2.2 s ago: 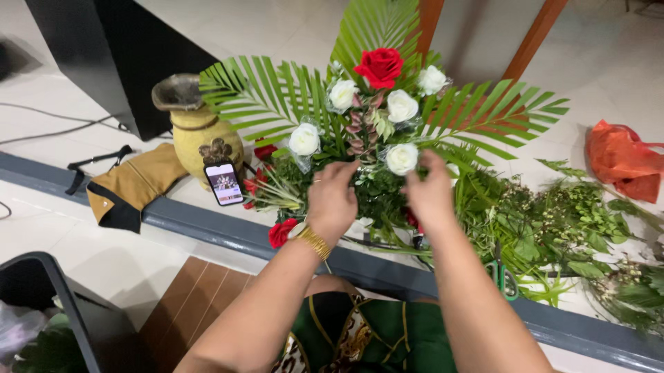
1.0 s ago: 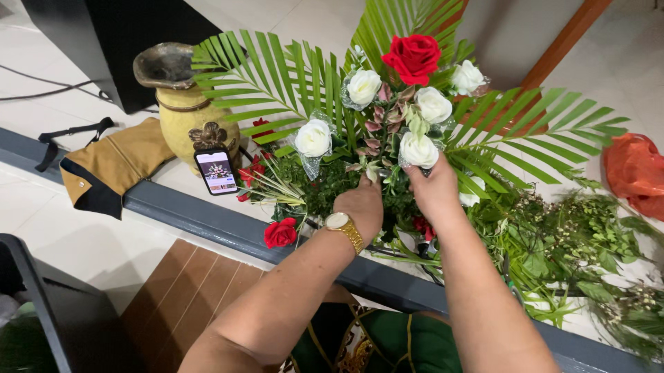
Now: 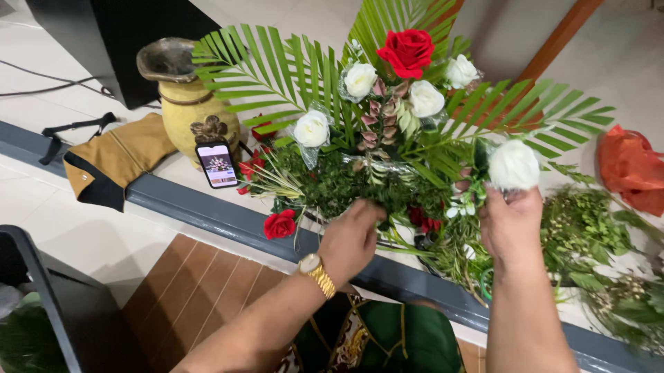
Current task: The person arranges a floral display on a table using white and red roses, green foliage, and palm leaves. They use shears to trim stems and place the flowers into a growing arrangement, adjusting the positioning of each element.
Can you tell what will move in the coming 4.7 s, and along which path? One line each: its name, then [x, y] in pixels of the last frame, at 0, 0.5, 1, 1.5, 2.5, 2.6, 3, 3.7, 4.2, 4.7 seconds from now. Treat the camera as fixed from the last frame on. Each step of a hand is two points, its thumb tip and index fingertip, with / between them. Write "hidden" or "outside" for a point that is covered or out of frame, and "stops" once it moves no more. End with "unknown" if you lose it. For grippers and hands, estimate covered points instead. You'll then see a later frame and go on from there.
white rose: [513, 166] [536, 208] [456, 220] stops
red rose: [280, 224] [280, 224] [280, 224] [280, 224] [189, 214] [202, 213] [305, 187] [426, 187] [424, 176] [445, 189]
left hand: [370, 233]/[380, 218] [364, 281]/[375, 267] [339, 272]/[348, 267] [242, 239]/[239, 232] [162, 207]/[172, 216] [171, 203]/[184, 210] [254, 184]/[274, 188] [357, 257]/[362, 254] [362, 274]/[370, 271] [364, 247]/[361, 239]
right hand: [490, 183]/[501, 157] [518, 221]/[523, 213] [482, 240]/[489, 239] [303, 273]/[297, 261] [291, 262]/[288, 255] [282, 254]/[279, 247] [304, 244]/[299, 233] [385, 216]/[381, 215] [392, 214]/[386, 222] [405, 217]/[406, 208]

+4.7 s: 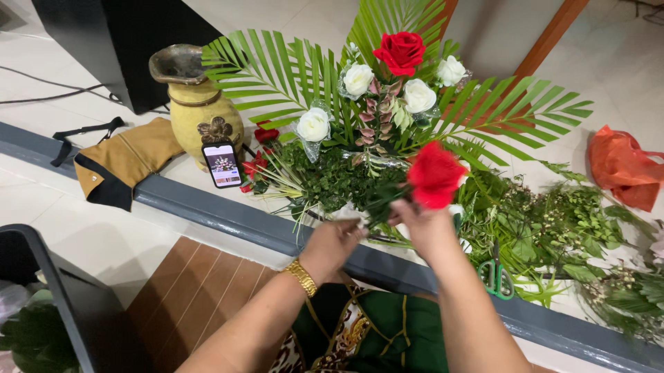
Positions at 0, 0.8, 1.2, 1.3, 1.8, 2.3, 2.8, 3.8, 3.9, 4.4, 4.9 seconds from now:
red rose: [436, 176] [508, 137] [489, 119] [460, 118] [403, 115] [394, 114] [400, 113] [396, 124] [397, 124] [391, 129] [389, 132]
pink and green leafy sprig: [380, 116] [386, 107] [371, 131] [365, 133] [361, 135] [372, 138] [365, 140] stops
left hand: [361, 230]/[358, 224] [387, 124]/[365, 108] [363, 129]/[363, 124] [354, 131]/[354, 126] [344, 134]/[348, 126] [349, 146]/[346, 131] [298, 166]/[286, 161] [306, 182]/[308, 178] [305, 182]/[305, 181] [303, 182]/[299, 188] [305, 183]/[302, 186]
right hand: [399, 201]/[400, 193] [456, 145]/[466, 126] [440, 133]/[451, 118] [425, 128]/[434, 114] [392, 134]/[390, 126] [380, 123]/[374, 122] [380, 119]/[373, 118] [380, 139]/[374, 132] [381, 140]/[376, 132] [374, 142]/[374, 138] [373, 144]/[373, 137]

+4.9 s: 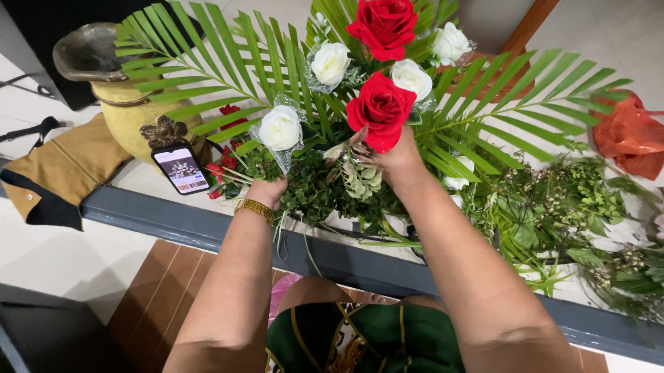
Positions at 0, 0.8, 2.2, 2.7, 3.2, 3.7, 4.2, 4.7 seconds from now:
red rose: [380, 111] [373, 107] [368, 101] [376, 107] [394, 104] [403, 98] [388, 100] [379, 116]
pink and green leafy sprig: [357, 169] [357, 169] [497, 210] [482, 222] stops
left hand: [287, 176]/[284, 179] [294, 166]/[296, 159] [288, 171]/[281, 173] [290, 168]/[286, 156] [293, 155]/[296, 133] [289, 165]/[295, 142] [289, 162]/[295, 141] [291, 153]/[297, 131]
right hand: [361, 135]/[361, 126] [353, 134]/[359, 143] [499, 216]/[513, 211] [359, 152]/[368, 135] [357, 139]/[364, 120] [363, 136]/[371, 117] [356, 140]/[368, 112] [356, 143]/[361, 113]

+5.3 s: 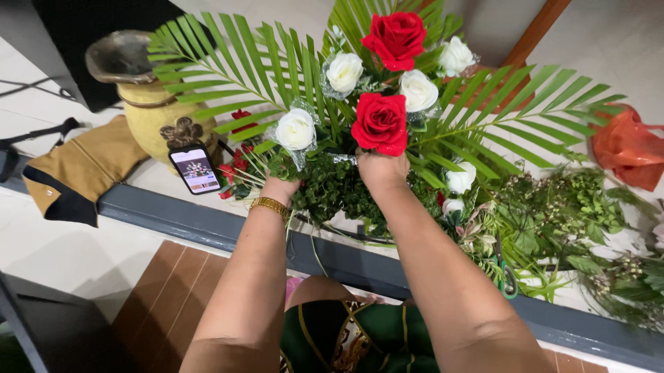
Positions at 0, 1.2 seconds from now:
left hand: [300, 162]/[303, 145] [337, 257]/[343, 252]
right hand: [360, 146]/[371, 125] [388, 176]/[379, 172]

